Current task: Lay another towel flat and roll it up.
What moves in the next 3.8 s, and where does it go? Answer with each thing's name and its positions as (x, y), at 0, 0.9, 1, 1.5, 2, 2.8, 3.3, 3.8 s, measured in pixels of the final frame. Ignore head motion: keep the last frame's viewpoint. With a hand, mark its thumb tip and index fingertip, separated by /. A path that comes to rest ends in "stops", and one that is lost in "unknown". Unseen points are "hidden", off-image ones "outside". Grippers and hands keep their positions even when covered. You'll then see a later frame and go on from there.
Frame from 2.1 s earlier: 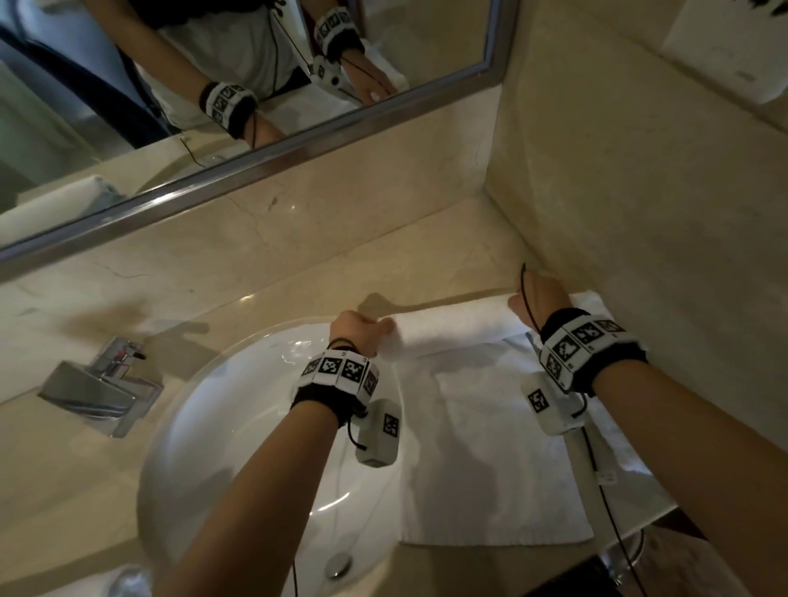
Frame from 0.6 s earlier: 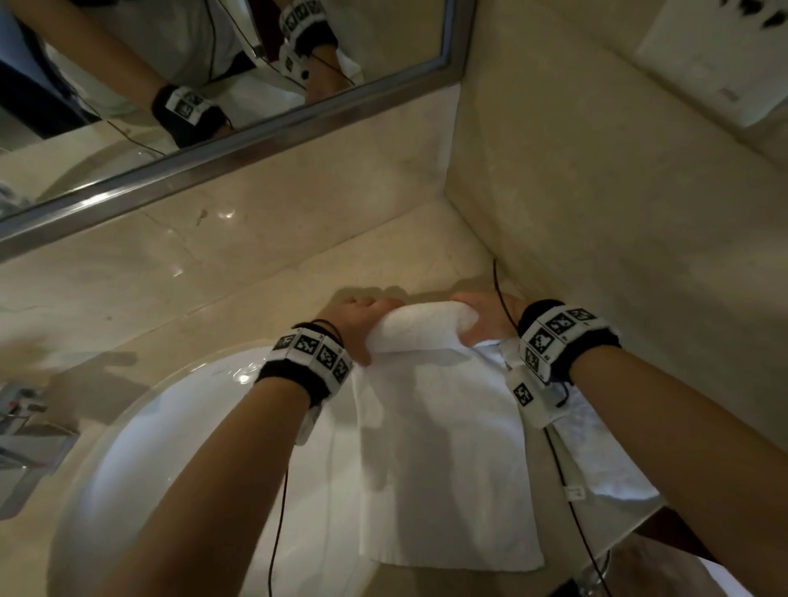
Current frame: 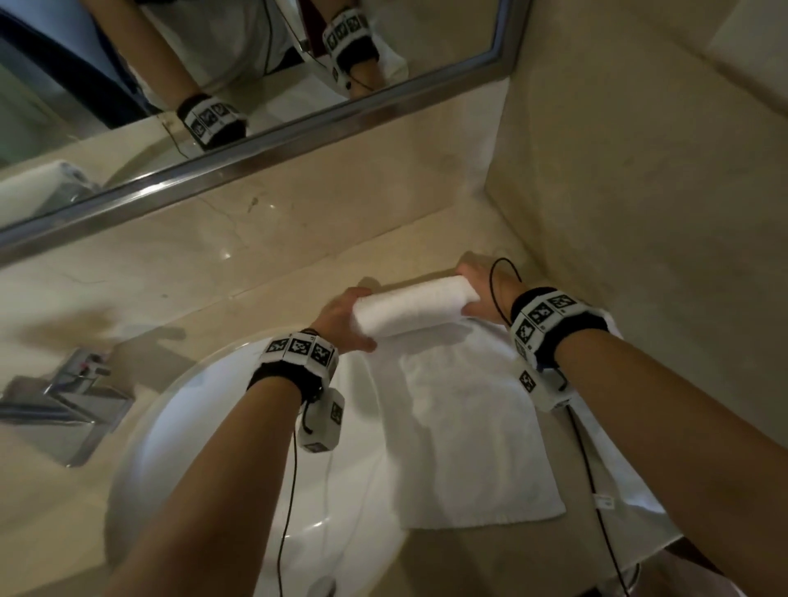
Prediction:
white hand towel: (421, 330) (430, 350) (427, 353) (425, 362) (431, 310) (442, 330) (437, 318) (449, 290)
left hand: (377, 347)/(365, 293) (374, 363)/(364, 323) (374, 363)/(364, 325) (386, 373)/(366, 355) (367, 321)/(368, 301) (380, 290)/(369, 293) (385, 276)/(379, 254) (433, 303)/(466, 259)
right hand: (456, 313)/(458, 277) (487, 346)/(465, 295) (481, 345)/(464, 298) (488, 353)/(466, 314) (489, 311)/(481, 260) (499, 310)/(483, 300) (454, 342)/(488, 306) (487, 324)/(499, 294)

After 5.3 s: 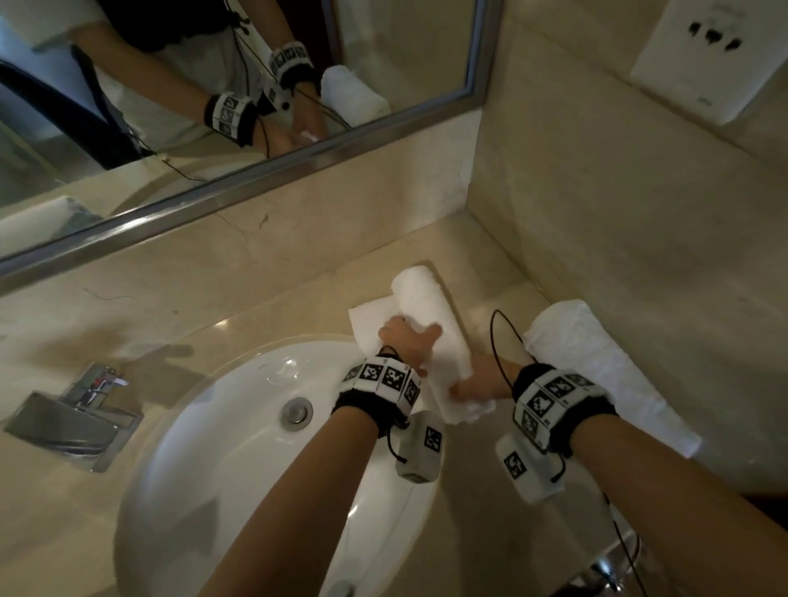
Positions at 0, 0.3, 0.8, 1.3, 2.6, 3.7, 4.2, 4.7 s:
white hand towel: (437, 338) (454, 334) (431, 340) (443, 324) (420, 323) (420, 323) (426, 319) (427, 322)
left hand: (440, 326)/(405, 325) (448, 333)/(434, 333) (413, 342)/(404, 329) (430, 382)/(414, 328) (362, 300)/(363, 303) (372, 299)/(371, 310) (373, 316)/(368, 320) (361, 324)/(370, 325)
right hand: (447, 394)/(452, 378) (460, 374)/(463, 354) (424, 358)/(451, 332) (438, 331)/(456, 357) (464, 331)/(465, 308) (454, 332)/(451, 304) (468, 334)/(464, 299) (459, 330)/(463, 301)

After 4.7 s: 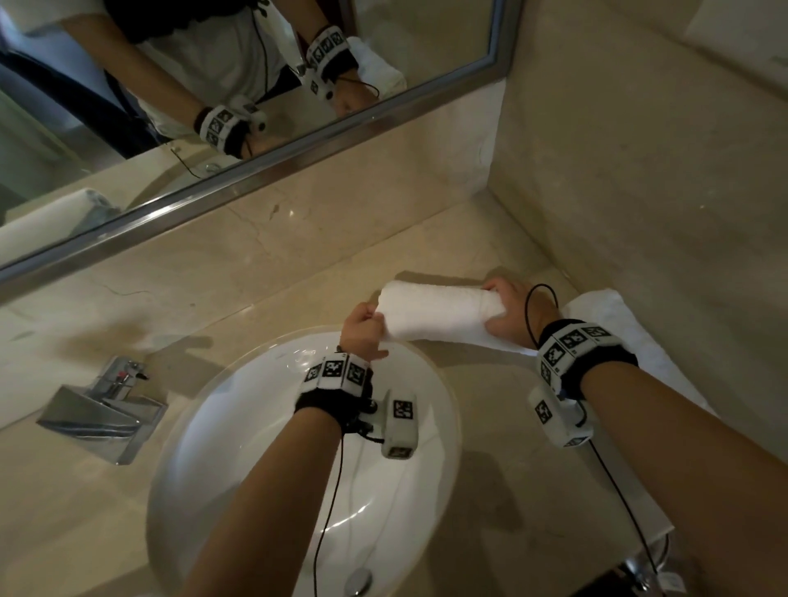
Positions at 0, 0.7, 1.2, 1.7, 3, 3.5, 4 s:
white hand towel: (446, 314) (452, 314) (456, 314) (460, 316) (457, 315) (455, 333) (488, 369)
left hand: (378, 316)/(386, 317) (391, 303)/(383, 301) (375, 282)/(385, 284) (419, 326)/(415, 287) (391, 277)/(365, 266) (445, 319)/(441, 331) (490, 354)/(477, 369)
right hand: (480, 323)/(485, 291) (493, 324)/(491, 285) (491, 322)/(487, 287) (493, 315)/(498, 292) (513, 304)/(504, 314) (489, 377)/(487, 317) (524, 408)/(518, 372)

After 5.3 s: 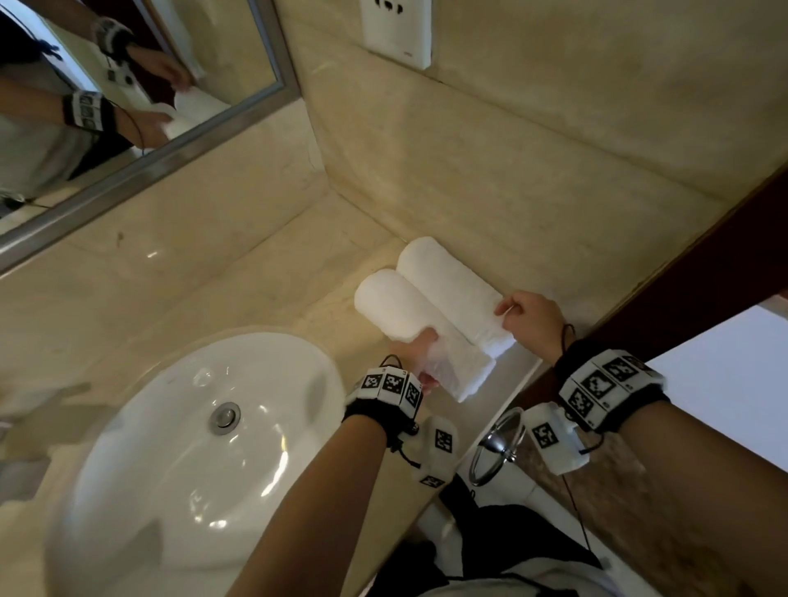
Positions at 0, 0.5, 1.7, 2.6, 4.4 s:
white hand towel: (421, 330) (412, 328) (402, 316) stops
white hand towel: hidden outside outside outside (372, 425)
left hand: (438, 334)/(427, 357) (425, 324)/(421, 345) outside outside (283, 407)/(279, 420)
right hand: (517, 313)/(496, 314) (468, 324)/(455, 330) (141, 567)/(140, 575) outside (400, 501)/(398, 465)

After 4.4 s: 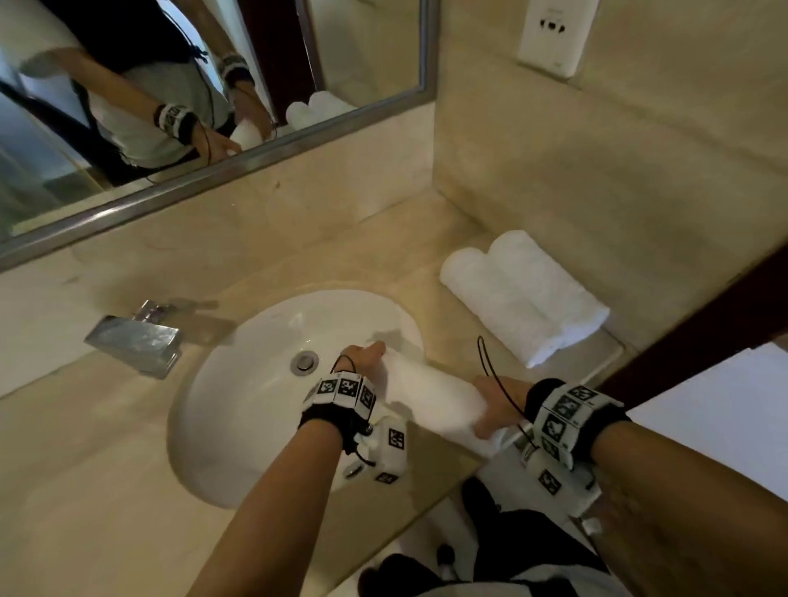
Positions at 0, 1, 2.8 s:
white hand towel: (433, 396) (448, 346) (441, 323)
left hand: (382, 342)/(370, 358) (466, 331)/(419, 320) (457, 306)/(418, 296)
right hand: (475, 439)/(473, 413) (479, 365)/(473, 352) (549, 303)/(565, 278)

